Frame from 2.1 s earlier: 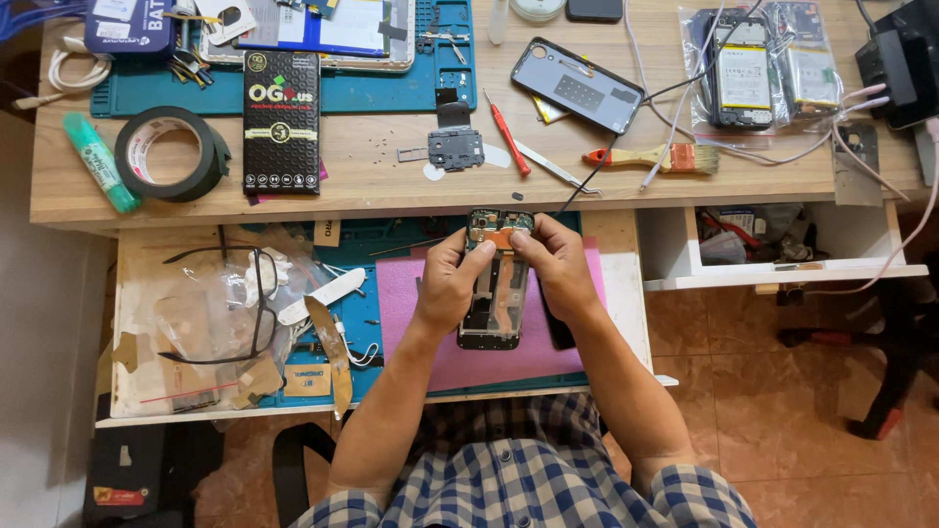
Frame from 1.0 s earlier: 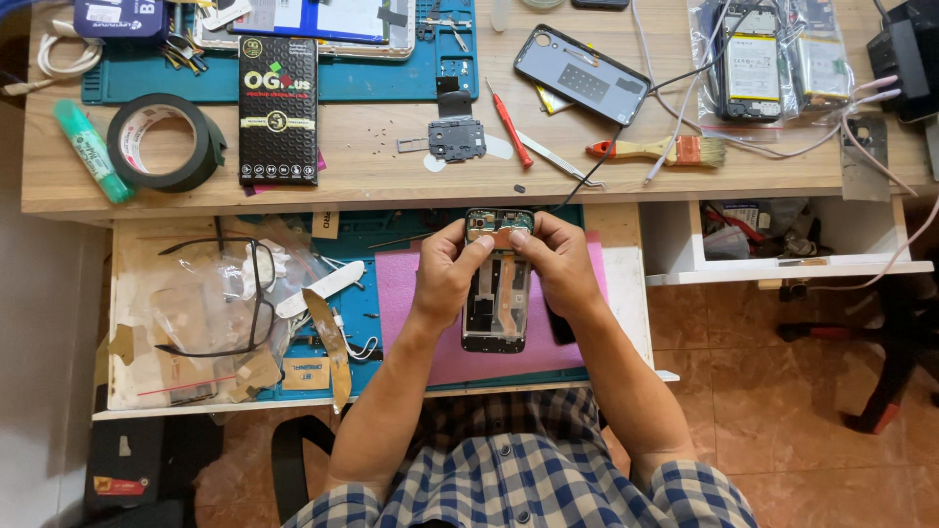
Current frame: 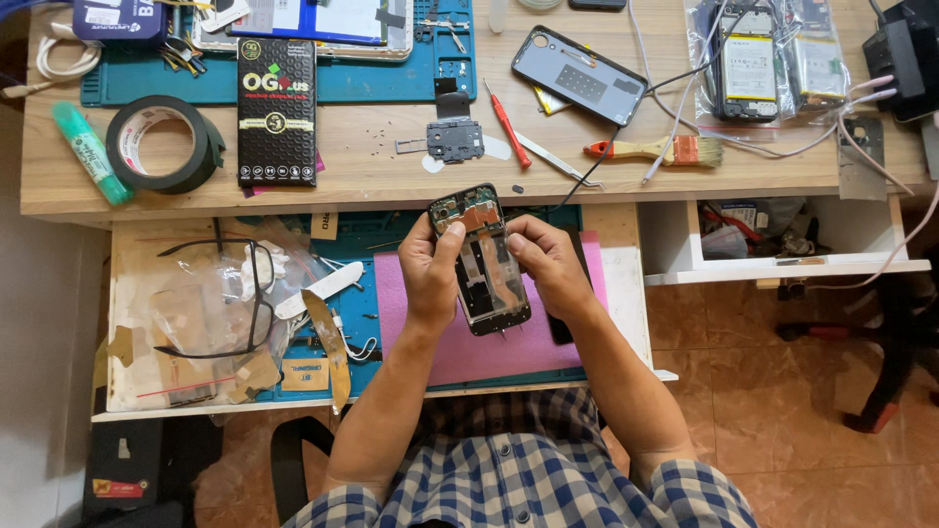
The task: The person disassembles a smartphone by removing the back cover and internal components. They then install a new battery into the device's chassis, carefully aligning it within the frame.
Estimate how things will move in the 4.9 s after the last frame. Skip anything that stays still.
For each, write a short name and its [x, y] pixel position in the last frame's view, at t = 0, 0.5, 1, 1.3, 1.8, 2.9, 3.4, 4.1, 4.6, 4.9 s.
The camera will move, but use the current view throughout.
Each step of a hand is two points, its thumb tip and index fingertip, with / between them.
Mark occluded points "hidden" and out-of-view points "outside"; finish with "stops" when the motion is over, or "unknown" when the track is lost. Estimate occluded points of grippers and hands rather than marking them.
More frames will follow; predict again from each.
opened smartphone chassis: [480, 260] [458, 238] [428, 245] [428, 251] [427, 248] [417, 248] [424, 251] [422, 241] [456, 222] [460, 250]
grey phone back cover: [578, 76] [578, 76] [578, 76] [575, 72] [625, 30] [661, 60] stops
left hand: [467, 232]/[472, 238] [416, 220]/[426, 203] [372, 225]/[432, 191] [372, 227]/[432, 192] [375, 226]/[441, 192] [369, 226]/[435, 192] [385, 223]/[436, 194] [373, 223]/[427, 191] [394, 225]/[410, 194] [275, 214]/[255, 173]
right hand: [506, 243]/[492, 244] [502, 249]/[489, 242] [526, 205]/[528, 178] [586, 119]/[621, 47] [621, 90]/[681, 8] [563, 130]/[551, 73] [555, 123]/[554, 93] [485, 250]/[479, 262] [507, 243]/[499, 250] [498, 263]/[499, 274]

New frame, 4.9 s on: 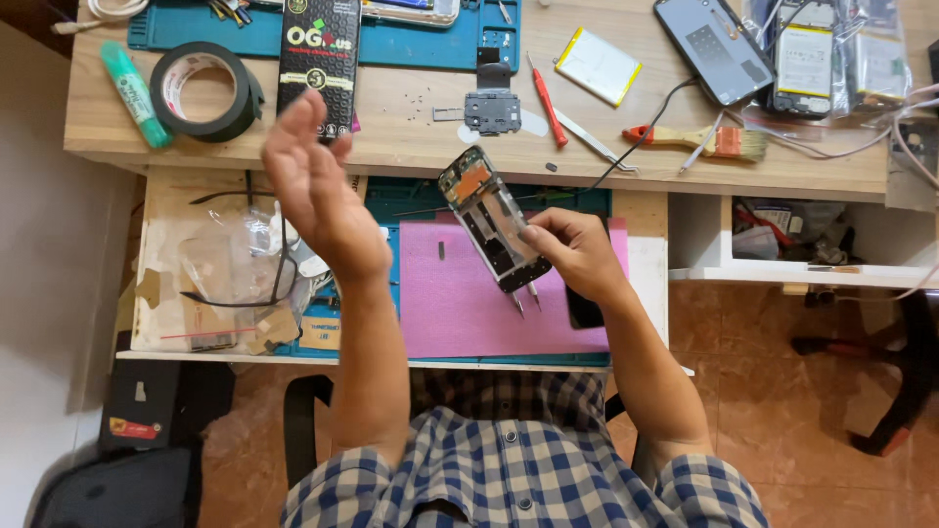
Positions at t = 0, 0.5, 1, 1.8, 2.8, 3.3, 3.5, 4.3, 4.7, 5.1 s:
opened smartphone chassis: [494, 219] [453, 282] [509, 251] [443, 283] [442, 290] stops
black OG Plus box: [318, 62] [318, 62] [318, 62] [318, 62] [325, 34] [458, 177] [495, 221] [452, 219] [342, 82] [358, 113]
replacement screen with flex cable: hidden hidden hidden hidden hidden hidden hidden [537, 216] [557, 180] [532, 201]
small dark metal strip: [442, 251] [442, 251] [442, 251] [383, 251] hidden hidden hidden hidden hidden hidden
left hand: [322, 160]/[305, 118] [354, 79]/[294, 35] [430, 269]/[438, 250] [370, 256]/[367, 250] [360, 79]/outside [443, 220]/[428, 126] [455, 252]/[485, 178] [414, 261]/[444, 166] [360, 133]/[297, 8] [501, 272]/[531, 141]
right hand: [527, 239]/[527, 251] [479, 304]/[490, 304] [540, 274]/[539, 268] [468, 307]/[471, 296] [488, 274]/[489, 255] [560, 263]/[552, 225] [566, 261]/[552, 239] [594, 223]/[594, 234] [632, 195]/[627, 211] [608, 208]/[607, 217]

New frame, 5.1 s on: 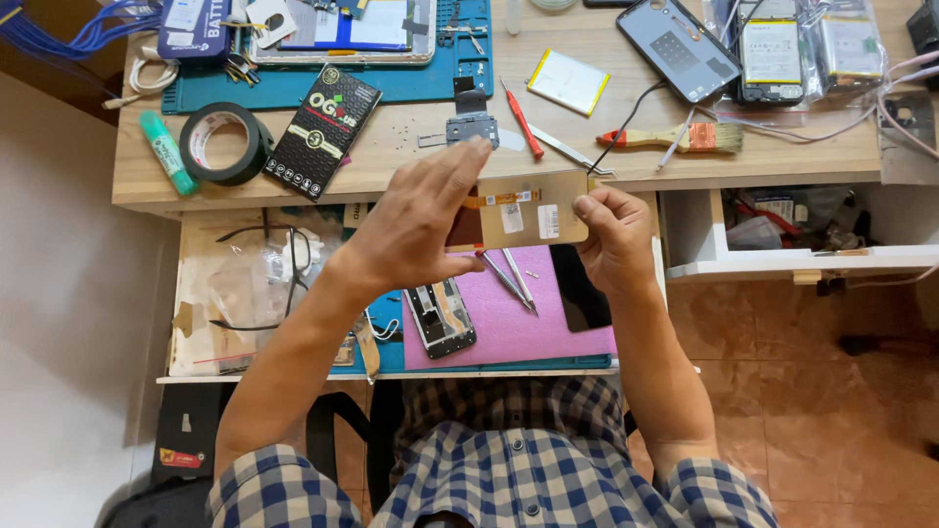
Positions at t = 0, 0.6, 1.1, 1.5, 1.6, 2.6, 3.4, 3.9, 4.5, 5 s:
opened smartphone chassis: [437, 304] [437, 304] [437, 304] [427, 298] [426, 299] [411, 242] [414, 209] [433, 215] [447, 225] [475, 236]
replacement screen with flex cable: [516, 211] [554, 226] [596, 205] [592, 205] [590, 205] [602, 204] [539, 220] [526, 239] [513, 238] [516, 235]
left hand: [484, 279]/[490, 153] [541, 291]/[505, 170] [457, 286]/[391, 239] [455, 295]/[396, 242] [447, 296]/[394, 242] [407, 292]/[440, 196] [434, 272]/[436, 191] [454, 275]/[453, 197] [461, 283]/[466, 203] [488, 294]/[493, 211]
right hand: [589, 211]/[590, 219] [522, 291]/[543, 181] [579, 254]/[599, 163] [571, 255]/[592, 165] [569, 255]/[588, 166] [590, 259]/[597, 163] [516, 291]/[534, 203] [515, 304]/[528, 201] [506, 296]/[524, 195] [505, 299]/[526, 192]

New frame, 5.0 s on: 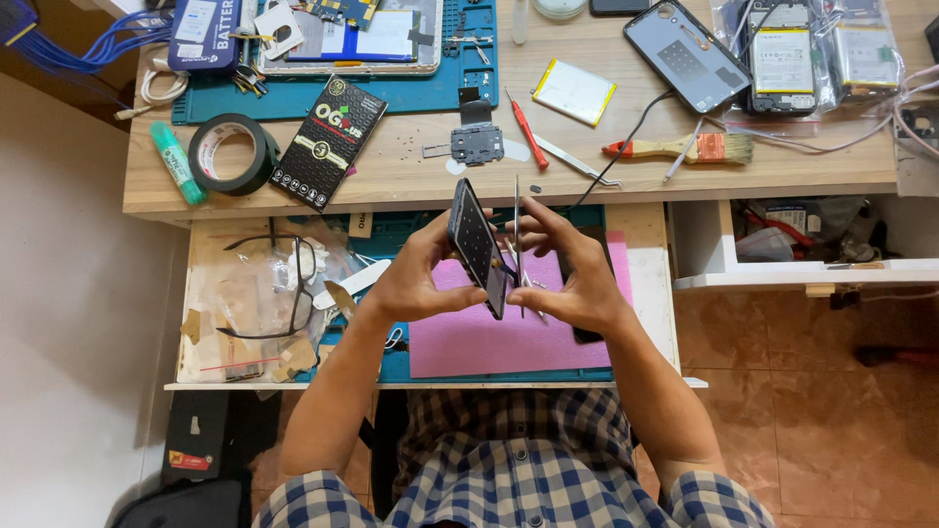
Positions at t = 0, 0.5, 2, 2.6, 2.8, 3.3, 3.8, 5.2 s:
opened smartphone chassis: [477, 248] [486, 239] [494, 259] [490, 266] [477, 254] [501, 209] [521, 201] [502, 217]
replacement screen with flex cable: [518, 246] [510, 244] [499, 258] [494, 263] [478, 251] hidden hidden hidden
left hand: [489, 307]/[495, 222] [510, 299]/[512, 227] [505, 303]/[507, 252] [506, 299]/[509, 246] [485, 278]/[493, 229] [456, 237]/[486, 204] [491, 195]/[532, 189] [483, 224]/[501, 197]
right hand: [506, 311]/[529, 204] [501, 309]/[525, 201] [498, 314]/[499, 230] [504, 315]/[491, 228] [528, 333]/[501, 249] [525, 260]/[518, 223] [556, 234]/[559, 187] [502, 264]/[502, 267]

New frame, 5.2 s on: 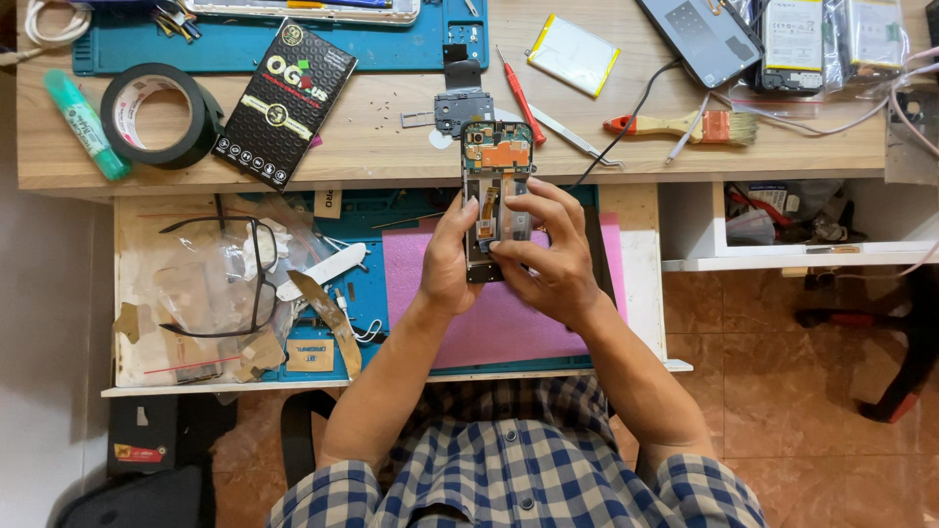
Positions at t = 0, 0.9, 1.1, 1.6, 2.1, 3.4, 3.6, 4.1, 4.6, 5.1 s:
opened smartphone chassis: [499, 202] [523, 219] [529, 225] [539, 232] [544, 237] [544, 238] [543, 240] [545, 239] [544, 239] [550, 245]
left hand: [475, 209]/[494, 177] [500, 227]/[530, 198] [505, 230]/[537, 206] [530, 234]/[552, 220] [538, 239]/[556, 223] [529, 237]/[555, 218] [531, 244]/[552, 223] [539, 245]/[557, 231] [534, 246]/[554, 229] [543, 247]/[564, 232]
right hand: [497, 254]/[497, 258] [506, 239]/[573, 166] [523, 238]/[598, 154] [552, 220]/[591, 157] [550, 228]/[576, 167] [546, 228]/[550, 224] [549, 225]/[554, 223] [549, 223]/[554, 218] [552, 225]/[556, 222] [550, 229]/[587, 157]

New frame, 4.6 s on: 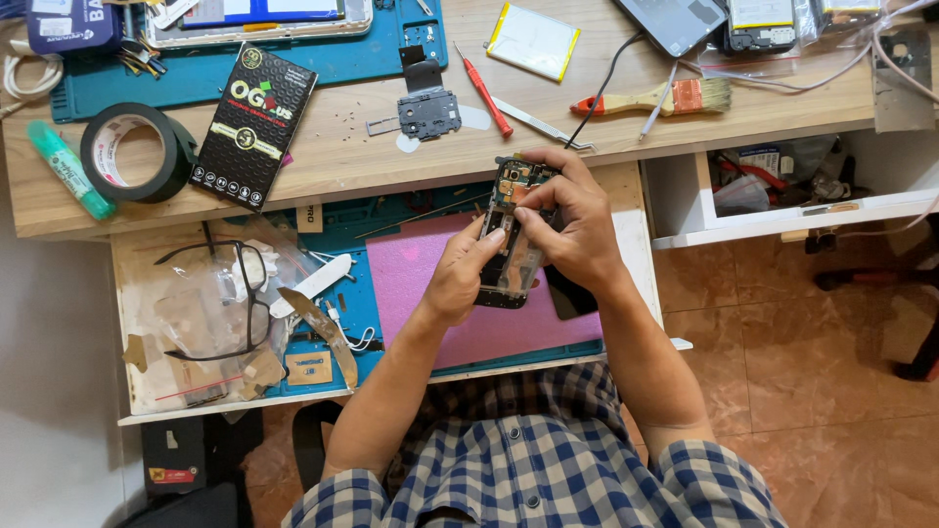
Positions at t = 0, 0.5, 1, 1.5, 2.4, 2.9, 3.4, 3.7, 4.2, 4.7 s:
left hand: [506, 240]/[525, 220] [512, 240]/[534, 223] [512, 237]/[539, 224] [514, 240]/[540, 227] [513, 241]/[533, 231] [515, 243]/[533, 232] [512, 237]/[532, 233] [512, 237]/[532, 231] [513, 240]/[532, 232] [515, 244]/[537, 239]
right hand: [520, 217]/[523, 214] [521, 221]/[551, 144] [526, 220]/[534, 151] stops

